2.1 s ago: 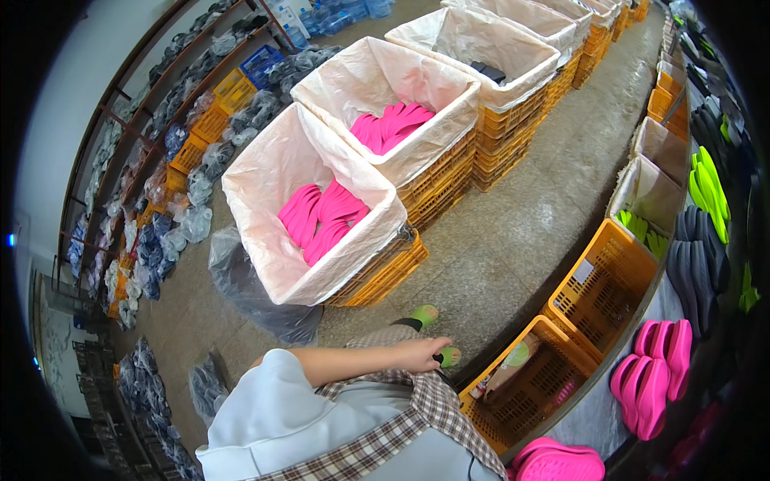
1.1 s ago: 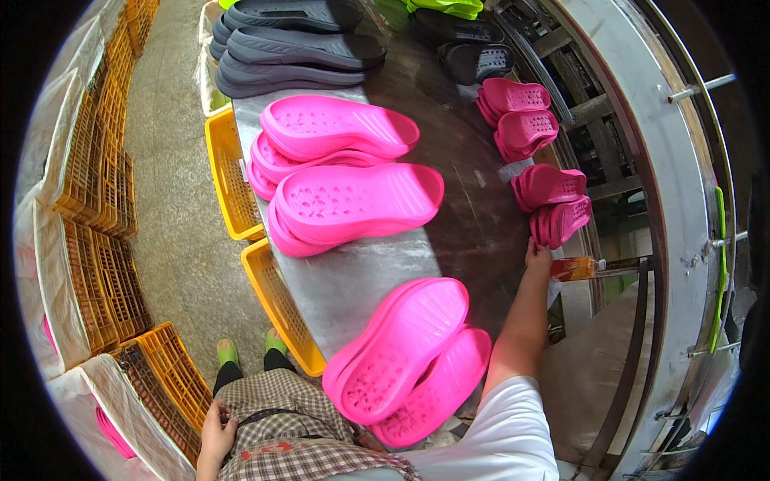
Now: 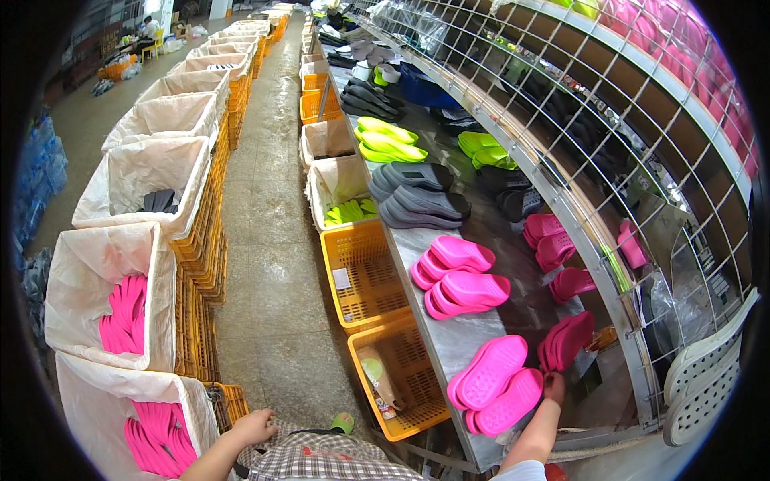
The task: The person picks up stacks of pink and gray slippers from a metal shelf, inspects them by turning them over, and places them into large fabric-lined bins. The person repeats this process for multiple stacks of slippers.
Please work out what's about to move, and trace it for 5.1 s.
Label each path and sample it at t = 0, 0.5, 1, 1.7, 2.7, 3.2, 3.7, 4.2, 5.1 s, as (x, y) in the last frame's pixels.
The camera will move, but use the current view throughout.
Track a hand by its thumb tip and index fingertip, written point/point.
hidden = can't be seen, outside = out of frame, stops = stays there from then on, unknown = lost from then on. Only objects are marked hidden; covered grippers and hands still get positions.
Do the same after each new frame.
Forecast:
stack of pink slipper soles: (567, 340) (568, 325) (536, 346) (275, 355) (251, 379) (239, 383) (234, 391) (256, 398) (288, 403)
left hand: (277, 430)/(271, 418) (292, 431)/(286, 416) (363, 394)/(362, 357) (243, 337)/(273, 324) (227, 358)/(260, 350) (217, 365)/(249, 353) (208, 372)/(242, 353) (240, 405)/(260, 372) (241, 363)/(260, 350)
right hand: (550, 373)/(550, 368) (555, 366)/(556, 356) (528, 412)/(535, 383) (314, 432)/(344, 369) (292, 434)/(313, 385) (285, 459)/(307, 401) (308, 448)/(304, 406) (291, 435)/(312, 376) (311, 413)/(319, 380)

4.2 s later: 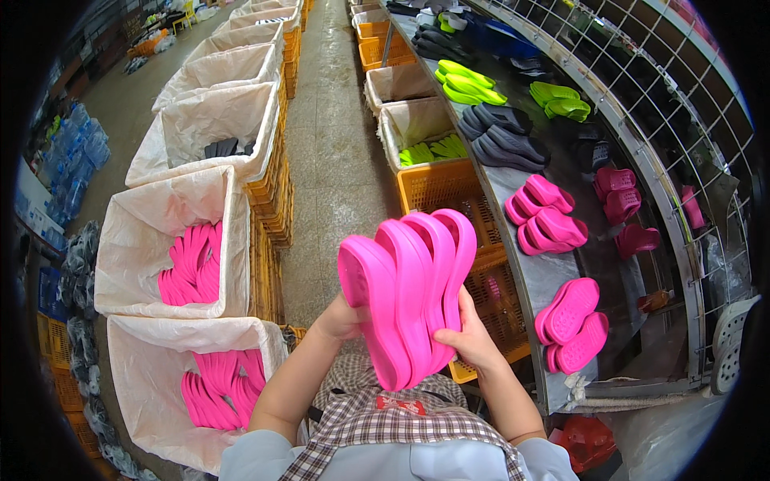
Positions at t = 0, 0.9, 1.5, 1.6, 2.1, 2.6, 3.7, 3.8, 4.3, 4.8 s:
stack of pink slipper soles: (405, 295) (424, 303) (407, 306) (408, 309) (408, 324) (401, 322) (404, 330) (403, 330) (397, 317) (340, 318)
left hand: (383, 307)/(398, 275) (376, 270)/(389, 258) (381, 301)/(373, 261) (379, 305)/(375, 263) (384, 302)/(402, 295) (383, 313)/(390, 287) (376, 336)/(394, 289) (378, 336)/(396, 289) (376, 309)/(381, 273) (301, 298)/(346, 283)
right hand: (436, 330)/(446, 276) (438, 316)/(449, 283) (450, 332)/(450, 290) (440, 334)/(451, 292) (435, 336)/(450, 300) (424, 359)/(445, 308) (421, 371)/(453, 329) (421, 371)/(454, 330) (416, 359)/(440, 312) (451, 293)/(428, 276)

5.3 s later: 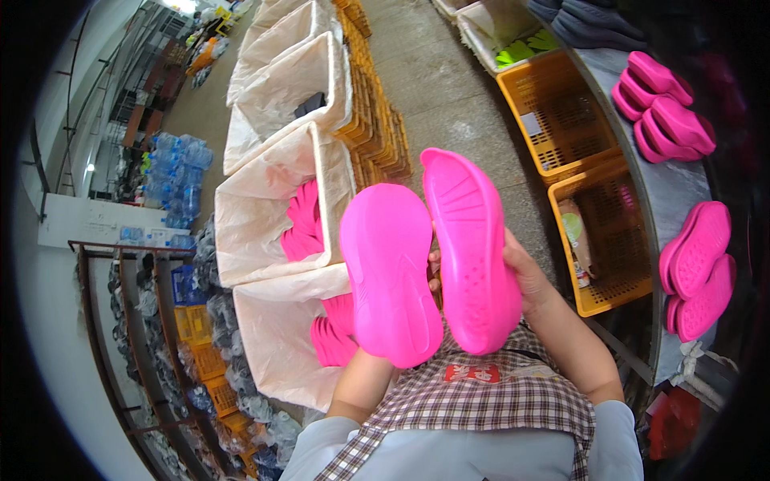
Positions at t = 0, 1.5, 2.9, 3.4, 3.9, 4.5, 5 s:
stack of pink slipper soles: (421, 267) (499, 228) (460, 343) (341, 345) (277, 324) (307, 317) (295, 315)
single pink slipper sole: (706, 298) (705, 296) (493, 319) hidden hidden hidden hidden
left hand: (375, 259)/(411, 235) (483, 203)/(506, 203) (440, 362)/(443, 318) (359, 380)/(342, 364) (304, 349)/(284, 350) (327, 340)/(313, 338) (315, 330)/(295, 331)
right hand: (507, 246)/(463, 212) (700, 308)/(716, 310) (443, 314)/(451, 326) (330, 263)/(332, 267) (343, 332)/(333, 325) (337, 341)/(323, 328) (325, 322)/(337, 320)

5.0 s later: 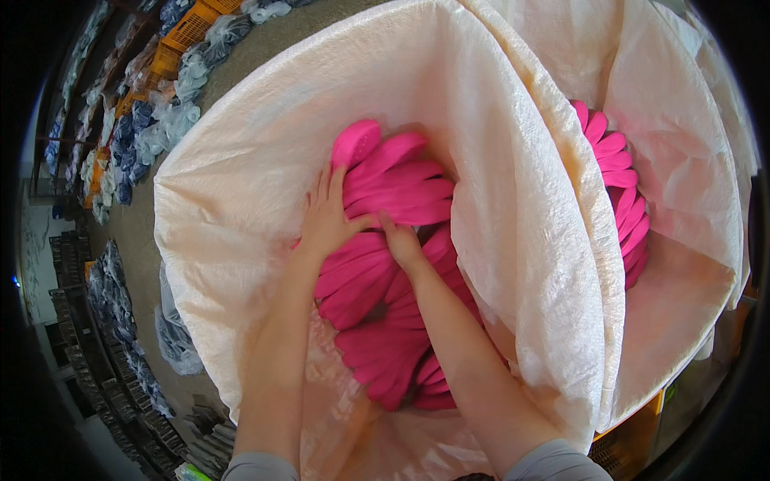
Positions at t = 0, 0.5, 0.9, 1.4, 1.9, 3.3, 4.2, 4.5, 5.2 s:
left hand: (362, 210)/(342, 164) (407, 180)/(397, 145) (401, 196)/(381, 166) (386, 282)/(365, 238) unknown
right hand: (380, 212)/(385, 219) (378, 259)/(383, 233) (440, 255)/(476, 242) outside/(437, 471) unknown

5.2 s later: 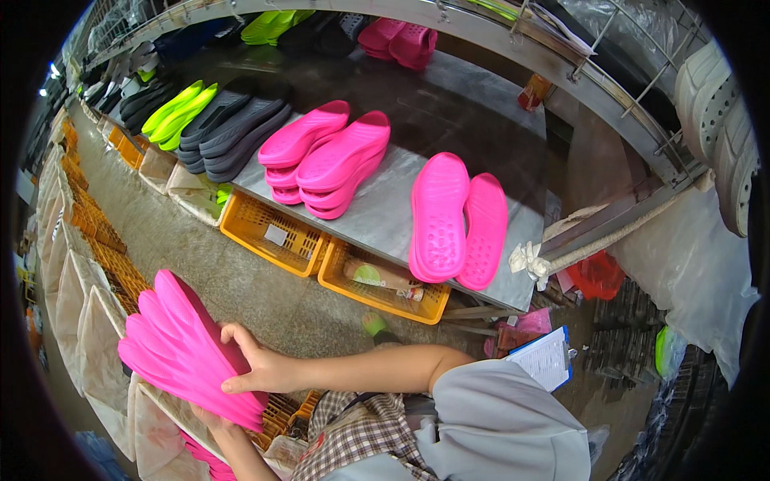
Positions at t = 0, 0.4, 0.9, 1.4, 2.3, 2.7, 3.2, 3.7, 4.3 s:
stack of pink slipper soles: (192, 351) (190, 338) (208, 379) (199, 408) (180, 431) (190, 423) (201, 419) (203, 437) (220, 439)
left hand: (186, 385)/(197, 353) (203, 377)/(211, 349) (208, 378)/(231, 352) (201, 400)/(219, 371) (214, 428)/(199, 401) (234, 430)/(204, 410) (213, 415)/(183, 398) (213, 436)/(211, 411) (234, 448)/(209, 411)
right hand: (226, 389)/(220, 340) (250, 359)/(233, 300) (231, 357)/(231, 319) (213, 376)/(215, 340) (230, 418)/(207, 365) (260, 420)/(214, 362) (254, 400)/(215, 355) (245, 393)/(237, 382) (276, 416)/(238, 385)

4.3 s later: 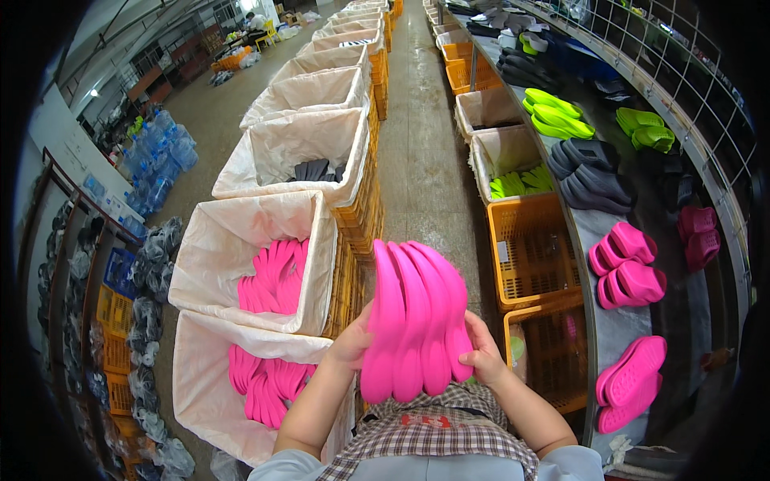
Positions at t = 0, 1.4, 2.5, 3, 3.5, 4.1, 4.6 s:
stack of pink slipper soles: (415, 321) (370, 304) (398, 309) (408, 312) (423, 323) (429, 319) (454, 311)
left hand: (388, 331)/(397, 289) (336, 314)/(364, 296) (368, 299)/(386, 302) (364, 308)/(384, 288) (399, 309)/(391, 284) (418, 285)/(433, 285) (438, 296)/(460, 304)
right hand: (460, 358)/(452, 309) (464, 303)/(434, 279) (449, 319)/(424, 293) (458, 323)/(432, 301) (451, 321)/(431, 304) (528, 330)/(543, 312) (641, 385)/(647, 380)

